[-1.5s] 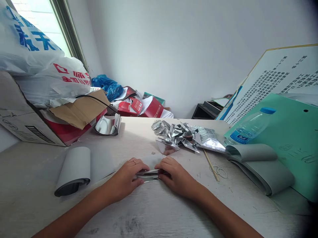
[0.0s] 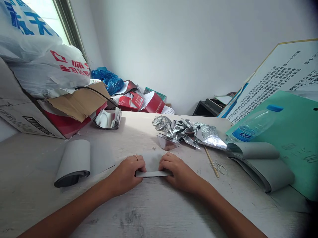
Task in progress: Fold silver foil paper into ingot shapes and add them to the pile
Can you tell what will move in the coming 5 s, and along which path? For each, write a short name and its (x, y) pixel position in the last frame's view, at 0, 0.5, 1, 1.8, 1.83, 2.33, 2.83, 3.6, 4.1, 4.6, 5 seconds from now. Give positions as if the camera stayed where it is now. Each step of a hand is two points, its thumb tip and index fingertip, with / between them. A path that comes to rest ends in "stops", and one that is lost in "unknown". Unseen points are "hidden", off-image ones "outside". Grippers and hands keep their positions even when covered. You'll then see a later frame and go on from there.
silver foil paper sheet with grey backing: (153, 168) (152, 166) (153, 165) (151, 165) (151, 165) (150, 167) (149, 166) (148, 176) (147, 171) (145, 170) (150, 171)
left hand: (136, 174)/(143, 176) (138, 172)/(143, 173) (135, 172)/(144, 171) (135, 169)/(144, 173) (135, 169)/(144, 173) (134, 168)/(144, 174) (129, 163)/(139, 170) (135, 171)/(145, 160) (146, 179)/(145, 161) (140, 176)/(146, 156) (148, 178)/(147, 157)
right hand: (168, 174)/(161, 174) (165, 172)/(161, 174) (168, 173)/(161, 171) (167, 175)/(158, 179) (167, 175)/(158, 179) (165, 176)/(160, 182) (155, 185)/(157, 188) unknown

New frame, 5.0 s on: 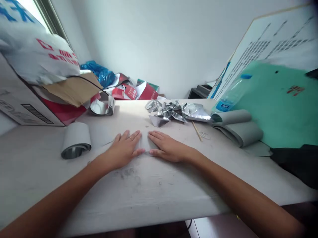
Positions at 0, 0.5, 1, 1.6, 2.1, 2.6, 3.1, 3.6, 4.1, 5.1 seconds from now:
silver foil paper sheet with grey backing: (144, 143) (143, 143) (142, 143) (144, 143) (147, 145) (149, 148) (147, 147) (146, 148) (147, 144) (146, 146)
left hand: (142, 148)/(141, 134) (141, 154)/(140, 135) (142, 153)/(140, 134) (143, 153)/(140, 134) (147, 158)/(144, 142) (150, 160)/(150, 141) (153, 163)/(148, 139) (146, 156)/(147, 138) (146, 159)/(146, 139) (140, 149)/(145, 143)
right hand: (148, 153)/(147, 135) (151, 150)/(150, 131) (153, 146)/(150, 131) (154, 143)/(147, 127) (154, 137)/(148, 123) (148, 143)/(143, 130) (156, 136)/(150, 138) (152, 144)/(148, 143) (150, 144)/(146, 139) (150, 147)/(144, 146)

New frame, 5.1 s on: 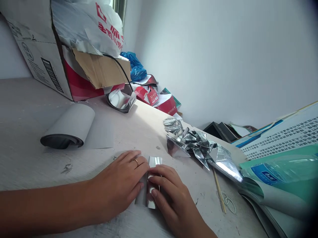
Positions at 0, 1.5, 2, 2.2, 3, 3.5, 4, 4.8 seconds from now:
silver foil paper sheet with grey backing: (150, 181) (154, 180) (150, 176) (150, 177) (150, 175) (152, 175) (152, 176) (154, 172)
left hand: (140, 178)/(150, 174) (139, 184)/(152, 176) (137, 172)/(152, 170) (134, 172)/(153, 170) (133, 172)/(154, 171) (144, 175)/(152, 175) (148, 179)/(153, 173) (146, 176)/(153, 170)
right hand: (155, 188)/(148, 182) (152, 187)/(151, 188) (156, 185)/(149, 181) (158, 185)/(149, 180) (156, 185)/(149, 180) (156, 185)/(150, 182) (157, 177)/(154, 182) (158, 174)/(155, 176)

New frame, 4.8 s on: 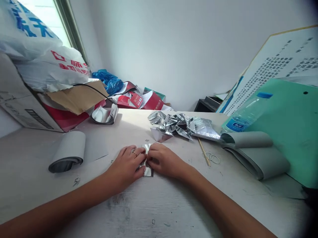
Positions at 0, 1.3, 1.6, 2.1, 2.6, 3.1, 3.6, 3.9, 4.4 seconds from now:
left hand: (142, 167)/(147, 160) (140, 170)/(145, 159) (142, 170)/(147, 158) (142, 170)/(147, 157) (143, 168)/(148, 157) (132, 166)/(141, 158) (131, 165)/(139, 166) (131, 167)/(140, 167) (132, 167)/(137, 169)
right hand: (150, 161)/(148, 163) (153, 175)/(148, 147) (153, 180)/(147, 148) (149, 179)/(150, 144) (146, 171)/(146, 156) (144, 168)/(145, 153) (147, 170)/(144, 155) (147, 168)/(144, 157) (144, 172)/(140, 154)

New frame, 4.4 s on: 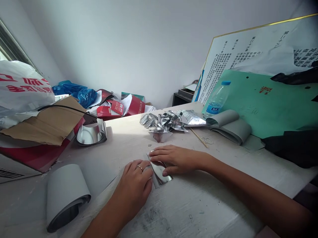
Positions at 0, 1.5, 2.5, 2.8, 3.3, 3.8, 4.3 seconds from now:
left hand: (148, 177)/(154, 178) (147, 178)/(155, 170) (152, 174)/(155, 175) (153, 171)/(155, 173) (155, 175)/(153, 171) (154, 178)/(154, 173) (152, 180)/(153, 174)
right hand: (163, 177)/(150, 162) (162, 177)/(149, 162) (162, 176)/(155, 169) (159, 176)/(156, 170) (161, 171)/(160, 172) (161, 166)/(158, 167) (167, 173)/(151, 160)

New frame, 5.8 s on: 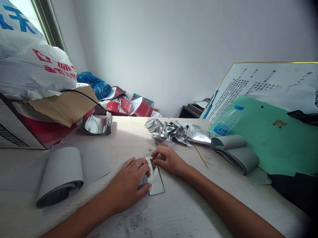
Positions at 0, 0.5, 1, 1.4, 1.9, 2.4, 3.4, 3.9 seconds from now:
silver foil paper sheet with grey backing: (154, 177) (154, 176) (153, 178) (153, 174) (147, 171) (140, 176) stops
left hand: (147, 184)/(149, 179) (147, 186)/(148, 177) (147, 184)/(147, 177) (148, 183)/(148, 178) (139, 176)/(140, 182) (135, 179)/(139, 184) (138, 182)/(146, 170) (138, 182)/(144, 175)
right hand: (153, 160)/(151, 156) (158, 176)/(150, 157) (164, 193)/(150, 165) (157, 171)/(152, 162) (151, 178)/(144, 154) (143, 165)/(144, 157) (145, 167)/(146, 162) (145, 160)/(142, 157)

